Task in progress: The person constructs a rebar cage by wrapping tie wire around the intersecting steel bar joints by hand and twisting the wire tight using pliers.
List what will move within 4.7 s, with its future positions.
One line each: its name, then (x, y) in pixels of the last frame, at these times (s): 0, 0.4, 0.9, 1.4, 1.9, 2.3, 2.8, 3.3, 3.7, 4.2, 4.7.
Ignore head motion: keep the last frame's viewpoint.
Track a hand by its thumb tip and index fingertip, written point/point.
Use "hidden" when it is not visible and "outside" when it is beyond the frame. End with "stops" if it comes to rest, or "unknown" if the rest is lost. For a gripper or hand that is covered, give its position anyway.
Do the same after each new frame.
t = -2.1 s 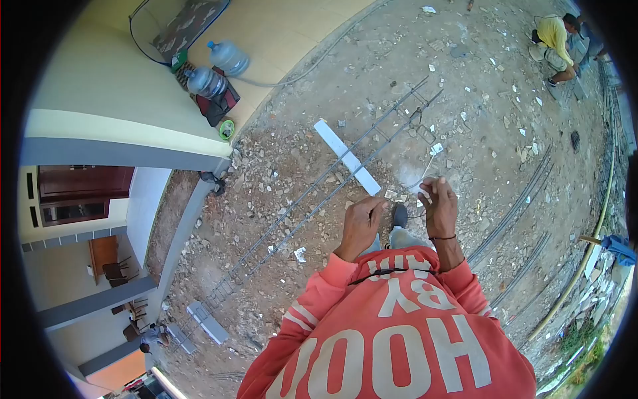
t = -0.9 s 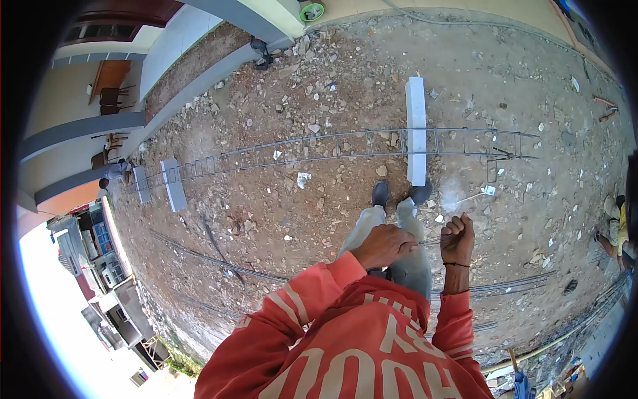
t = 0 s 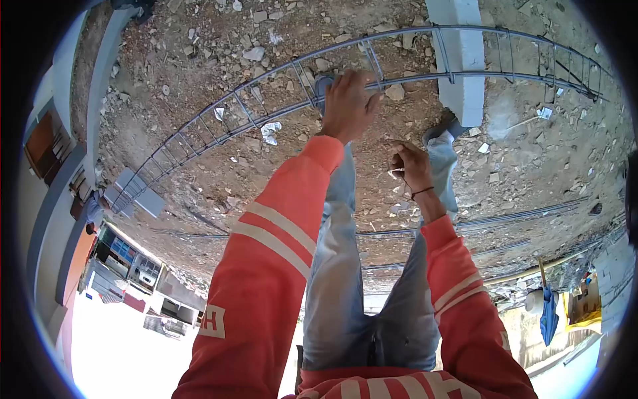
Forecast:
thin tie wire: (393, 172) (395, 156) (392, 144) (377, 113) (380, 98) (387, 101) (386, 92) (402, 86) (391, 79) (402, 87) (396, 78)
right hand: (399, 145)/(391, 146) (407, 144)/(399, 143) (400, 141)/(393, 141) (383, 113)/(372, 116) (381, 99)/(371, 102) (387, 110)/(386, 115) (387, 75)/(392, 75) (430, 98)/(430, 87) (394, 65)/(397, 62) (433, 124)/(427, 94) (404, 52)/(409, 55)

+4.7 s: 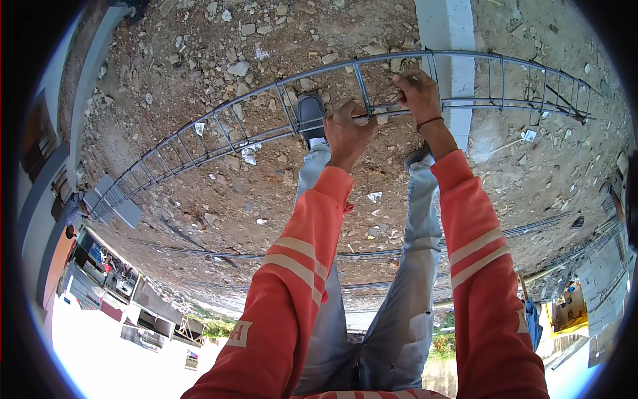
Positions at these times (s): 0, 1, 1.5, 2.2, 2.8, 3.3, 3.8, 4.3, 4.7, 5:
thin tie wire: (383, 104) (376, 114) (379, 113) (376, 108) (385, 117) (373, 115) (372, 115) (373, 116) (374, 118) (372, 123)
left hand: (376, 118)/(362, 114) (374, 120)/(360, 116) (375, 120)/(360, 115) (376, 120)/(363, 117) (374, 121)/(360, 115) (374, 122)/(360, 118) (374, 121)/(360, 116) (375, 121)/(364, 116) (375, 122)/(363, 117) (365, 124)/(361, 116)
right hand: (393, 77)/(398, 80) (410, 115)/(398, 107) (433, 112)/(408, 99) (394, 100)/(396, 95) (394, 127)/(399, 122) (437, 177)/(423, 179) (507, 194)/(501, 189) (396, 128)/(404, 109) (382, 120)/(388, 114) (377, 130)/(380, 133)

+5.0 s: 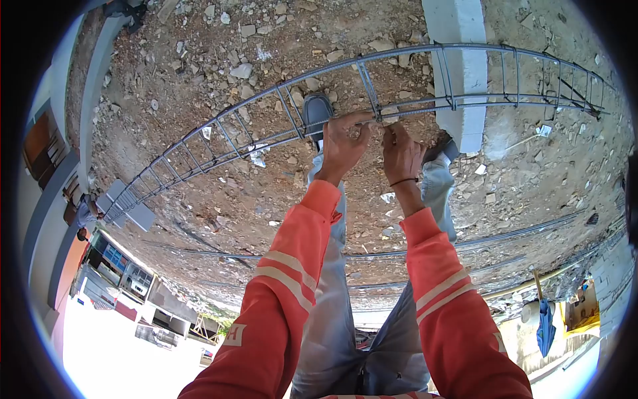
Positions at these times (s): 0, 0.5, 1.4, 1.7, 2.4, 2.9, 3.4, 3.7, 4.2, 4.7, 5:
metal pliers: (578, 98) (578, 98) (578, 98) (578, 98) (578, 98) (578, 98) (591, 109) (614, 173) (421, 175) (402, 144) (389, 153)
thin tie wire: (381, 123) (382, 132) (388, 131) (381, 159) (395, 139) (406, 150) (404, 153) (384, 161) stops
left hand: (372, 125)/(369, 116) (382, 126)/(373, 119) (380, 125)/(369, 115) (377, 125)/(370, 115) (367, 126)/(381, 122) (374, 127)/(375, 132) (376, 128)/(377, 132) (353, 127)/(344, 128) (377, 81)/(373, 80) (380, 92)/(368, 83) (378, 87)/(364, 82)
right hand: (386, 130)/(389, 133) (378, 138)/(376, 140) (395, 132)/(392, 133) (388, 135)/(380, 134) (578, 134)/(582, 139) (592, 113)/(590, 114) (611, 127)/(608, 124) unknown

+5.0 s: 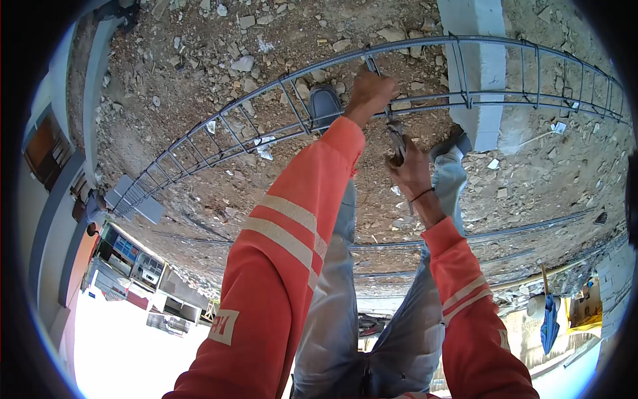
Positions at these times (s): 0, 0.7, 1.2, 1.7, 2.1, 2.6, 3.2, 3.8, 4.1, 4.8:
metal pliers: (401, 150) (389, 154) (397, 156) (410, 149) (417, 151) (407, 159) (397, 165) (392, 163) (393, 166) (402, 172)
thin tie wire: (392, 135) (389, 121) (388, 116) (389, 114) (388, 115) (386, 123) (391, 121) (389, 123) (389, 122) (387, 167)
left hand: (389, 80)/(374, 74) (382, 82)/(385, 72) (383, 100)/(379, 107) (390, 106)/(380, 112) (390, 105)/(383, 109) (378, 119)/(363, 128) (406, 127)/(416, 126) (412, 132)/(411, 122) (408, 127)/(405, 138) (421, 137)/(430, 140)
right hand: (391, 159)/(398, 146) (388, 178)/(396, 168) (400, 193)/(414, 171) (417, 188)/(423, 168) (430, 184)/(433, 151) (398, 191)/(410, 186) (388, 198)/(387, 194) (379, 187)/(381, 195) (375, 197)/(374, 197) (402, 206)/(400, 210)

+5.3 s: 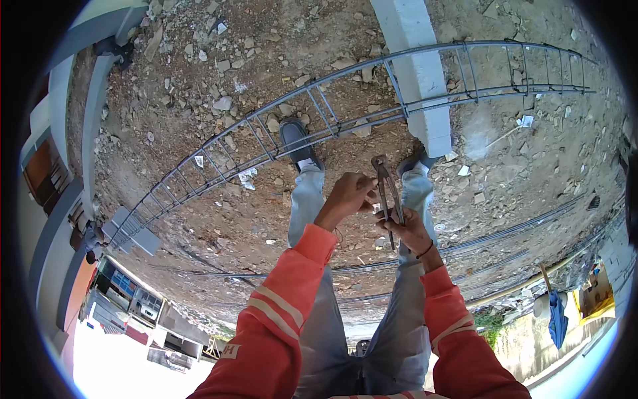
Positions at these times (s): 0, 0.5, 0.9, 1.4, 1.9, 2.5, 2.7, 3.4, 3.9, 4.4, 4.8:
metal pliers: (387, 192) (440, 135) stops
thin tie wire: (367, 202) (367, 188) (430, 180) (396, 203) (227, 231) (185, 227) (207, 219) (226, 196) (243, 184) (283, 196) (274, 163)
left hand: (377, 182)/(377, 185) (375, 166)/(374, 179) (426, 155)/(432, 158) (384, 170)/(393, 160) (207, 212)/(215, 211) (167, 213)/(169, 216) (172, 207)/(177, 213) (214, 204)/(231, 213) (208, 152)/(230, 154) (254, 120)/(247, 128) (250, 119)/(246, 129)
right hand: (386, 222)/(384, 214) (450, 159)/(449, 148) (437, 189)/(439, 173) (398, 214)/(409, 221) (245, 263)/(244, 239) (198, 209)/(224, 187) (223, 195)/(236, 201) (233, 184)/(234, 182) (253, 192)/(261, 199) (275, 196)/(282, 203) (265, 169)/(278, 165)

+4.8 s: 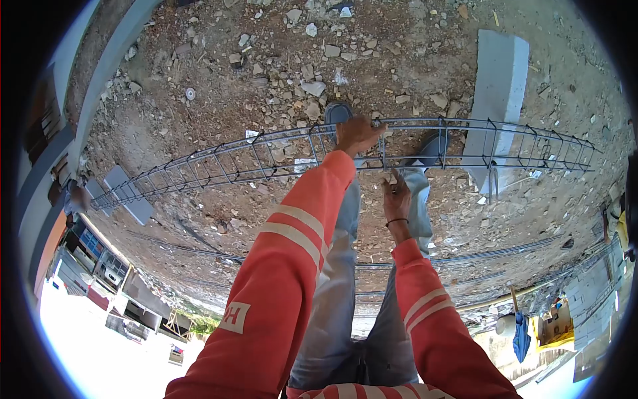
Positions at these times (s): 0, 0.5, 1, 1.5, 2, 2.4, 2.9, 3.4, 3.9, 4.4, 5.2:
thin tie wire: (390, 174) (379, 162) (380, 171) (380, 145) (378, 143) (372, 142) (373, 136) (376, 132) (381, 120) (382, 116) (380, 128)
left hand: (384, 128)/(365, 132) (383, 129)/(368, 132) (384, 129)/(369, 135) (382, 132)/(361, 125) (382, 126)/(370, 127) (374, 124)/(373, 123) (373, 117)/(370, 118) (378, 119)/(376, 117) stops
right hand: (384, 178)/(389, 176) (377, 162)/(377, 166) (373, 174)/(378, 178) (378, 147)/(379, 149) (378, 146)/(377, 156) (374, 144)/(369, 151) (377, 135)/(374, 146) (371, 141)/(373, 144) (385, 125)/(388, 120) (390, 116)/(395, 115) (382, 145)/(391, 145)

